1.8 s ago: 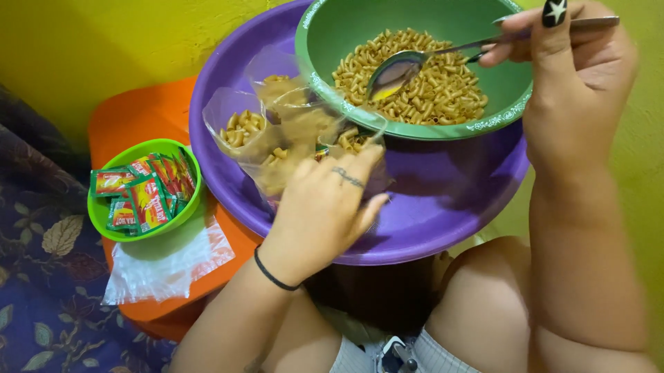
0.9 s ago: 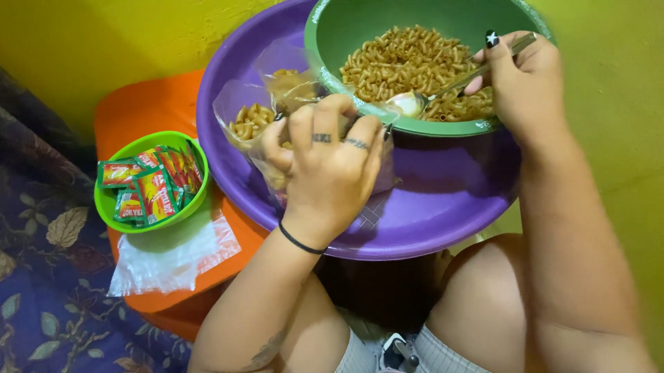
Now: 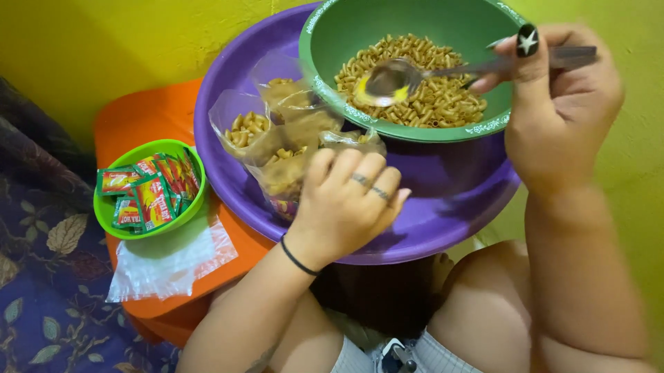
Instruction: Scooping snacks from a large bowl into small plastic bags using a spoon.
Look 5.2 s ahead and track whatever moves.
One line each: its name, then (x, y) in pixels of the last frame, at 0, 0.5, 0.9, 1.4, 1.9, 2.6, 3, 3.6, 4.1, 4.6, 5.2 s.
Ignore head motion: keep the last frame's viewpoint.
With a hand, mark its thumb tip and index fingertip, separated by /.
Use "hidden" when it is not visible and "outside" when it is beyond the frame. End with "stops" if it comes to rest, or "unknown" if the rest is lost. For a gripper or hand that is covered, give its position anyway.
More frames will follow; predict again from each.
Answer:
metal spoon: (472, 68) (462, 106) (462, 106) (462, 106) (462, 106) (462, 106) (462, 106) (432, 118) (424, 117) (424, 107) (443, 84)
clear plastic bag filled with snacks: (353, 147) (367, 161) (367, 161) (364, 163) (358, 162) stops
left hand: (406, 184)/(384, 184) (362, 158)/(347, 169) (360, 170)/(350, 173) (347, 161)/(342, 180) (339, 156)/(356, 157) (342, 143)/(345, 144) (329, 145)/(333, 139) (415, 233)/(396, 223) (395, 225)/(380, 222) (394, 228)/(379, 222) (393, 228)/(380, 215)
right hand: (527, 36)/(511, 50) (494, 53)/(516, 24) (373, 128)/(379, 136) (371, 150)/(361, 152) (384, 144)/(368, 139) (390, 111)/(389, 107) (368, 133)/(355, 107) (452, 102)/(461, 112) (438, 107)/(437, 106) (439, 107)/(443, 88) (459, 64)/(460, 58)

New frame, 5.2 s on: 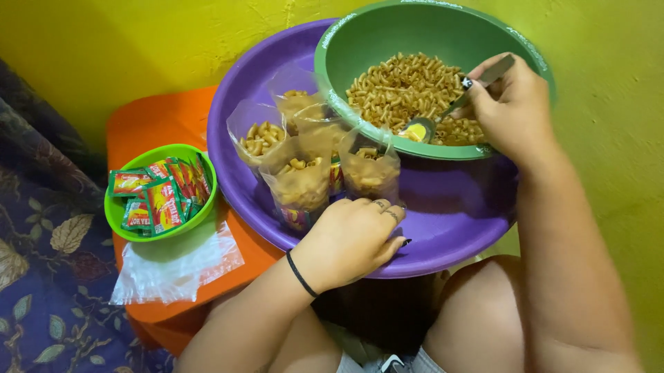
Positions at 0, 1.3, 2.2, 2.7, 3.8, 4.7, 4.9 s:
metal spoon: (456, 103) (520, 74) (449, 134) stops
left hand: (402, 241)/(390, 228) (406, 227)/(409, 199) (332, 165)/(337, 161) (339, 154)/(343, 156) (336, 153)/(344, 153) (241, 263)/(210, 254) (260, 261)/(249, 247)
right hand: (471, 85)/(473, 79) (563, 44)/(590, 45) (483, 213)/(475, 217) (445, 231)/(443, 234) (413, 157)/(392, 155) (374, 239)/(362, 232) (348, 275)/(348, 242)

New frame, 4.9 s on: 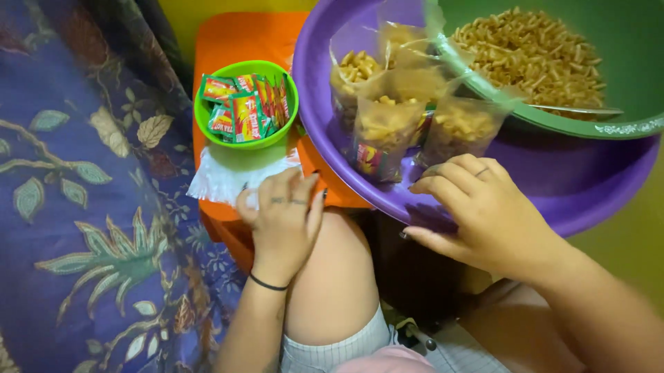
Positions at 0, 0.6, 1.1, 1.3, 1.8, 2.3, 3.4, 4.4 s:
small clear plastic bag: (285, 166) hidden hidden hidden (422, 215) (521, 172) (501, 193) (523, 165)
left hand: (320, 193)/(313, 177) (354, 170)/(336, 134) (341, 164)/(323, 147) (329, 157)/(327, 155) (415, 186)/(430, 170) (432, 316)/(438, 314) (345, 214)/(337, 207) (506, 213)/(533, 139)
right hand: (408, 226)/(417, 194) (412, 210)/(420, 200) (413, 209)/(420, 200) (414, 209)/(422, 202) (444, 216)/(473, 135) (562, 172)/(560, 164) (528, 193)/(507, 194) (560, 167)/(553, 165)

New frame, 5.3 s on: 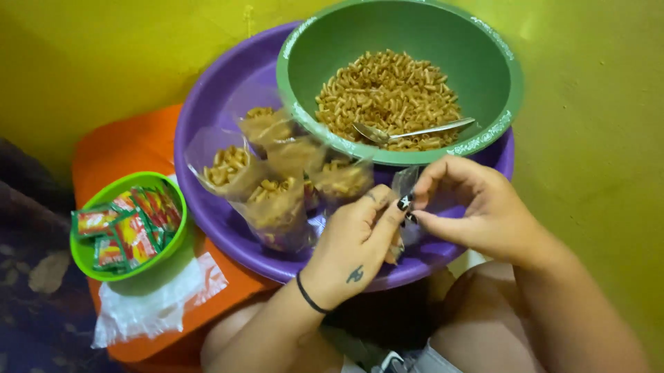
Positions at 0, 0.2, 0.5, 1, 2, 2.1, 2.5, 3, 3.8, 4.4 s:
metal spoon: (415, 133) (415, 133) (415, 133) (415, 133) (415, 133) (415, 133) (415, 133) (415, 133) (415, 133) (402, 137)
small clear plastic bag: (405, 199) (399, 206) (398, 211) (417, 192) (406, 203) (405, 203) (409, 201) (409, 207) (394, 232) (400, 221)
left hand: (400, 205)/(398, 223) (384, 206)/(383, 215) (385, 216)/(390, 219) (388, 221)/(395, 225) (397, 218)/(381, 204) (392, 219)/(381, 198) (411, 228)/(402, 223) (407, 226)/(387, 217) (365, 234)/(394, 216) (368, 233)/(398, 218)
right hand: (416, 217)/(419, 197) (418, 214)/(418, 187) (410, 199)/(409, 195) (443, 171)/(444, 171) (414, 202)/(408, 198) (419, 200)/(411, 205) (430, 181)/(422, 190) (415, 201)/(424, 186) (420, 224)/(401, 223) (418, 149)/(404, 140)

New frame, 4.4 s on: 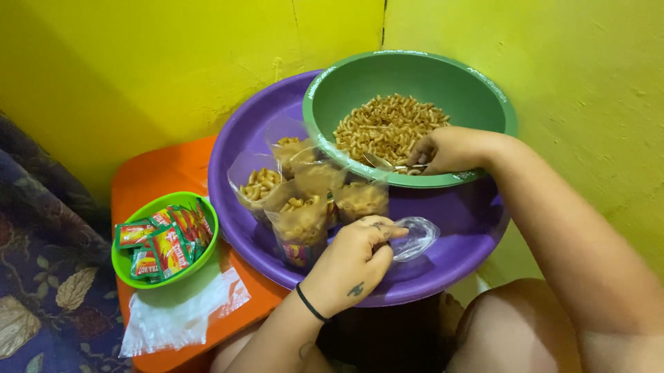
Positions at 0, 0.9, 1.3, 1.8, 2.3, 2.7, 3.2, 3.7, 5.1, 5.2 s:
metal spoon: (410, 167) (440, 144) (428, 144) (463, 134) (492, 178) (483, 136) (429, 155) (463, 139) (458, 205) (458, 210)
small clear plastic bag: (411, 238) (413, 247) (413, 246) (412, 246) (408, 244) (410, 246) (411, 246) (411, 246) (383, 238) (384, 238)
left hand: (382, 248)/(409, 236) (386, 249)/(414, 240) (386, 252)/(410, 237) (387, 250)/(413, 238) (388, 246)/(414, 228) (386, 251)/(413, 233) (384, 251)/(410, 229) (383, 252)/(412, 234) (361, 243)/(388, 219) (360, 245)/(388, 219)
right hand: (424, 178)/(411, 171) (459, 139)/(451, 120) (442, 123)/(438, 130) (504, 101)/(499, 115) (537, 153)/(528, 165) (525, 125)/(511, 126) (445, 141)/(439, 150) (502, 114)/(489, 122) (479, 190)/(467, 193) (474, 195)/(459, 202)

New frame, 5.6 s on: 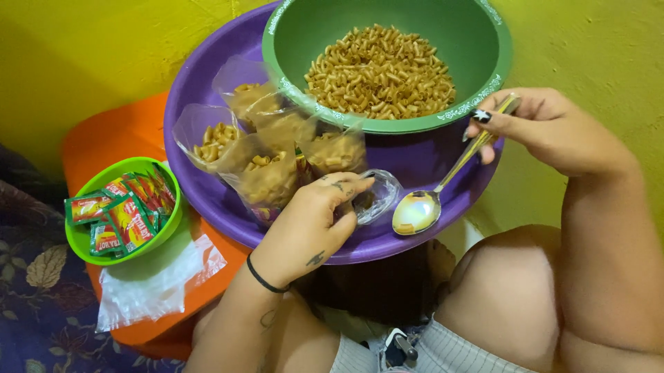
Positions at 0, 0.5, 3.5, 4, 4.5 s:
metal spoon: (458, 167) (461, 148) (421, 44) (419, 42) (450, 26)
small clear plastic bag: (375, 198) (373, 197) (389, 190) stops
left hand: (345, 214)/(349, 229) (358, 202)/(378, 173) unknown
right hand: (483, 119)/(474, 124) (495, 110)/(487, 119) (434, 22)/(422, 34) (433, 24)/(423, 32) outside/(463, 7)

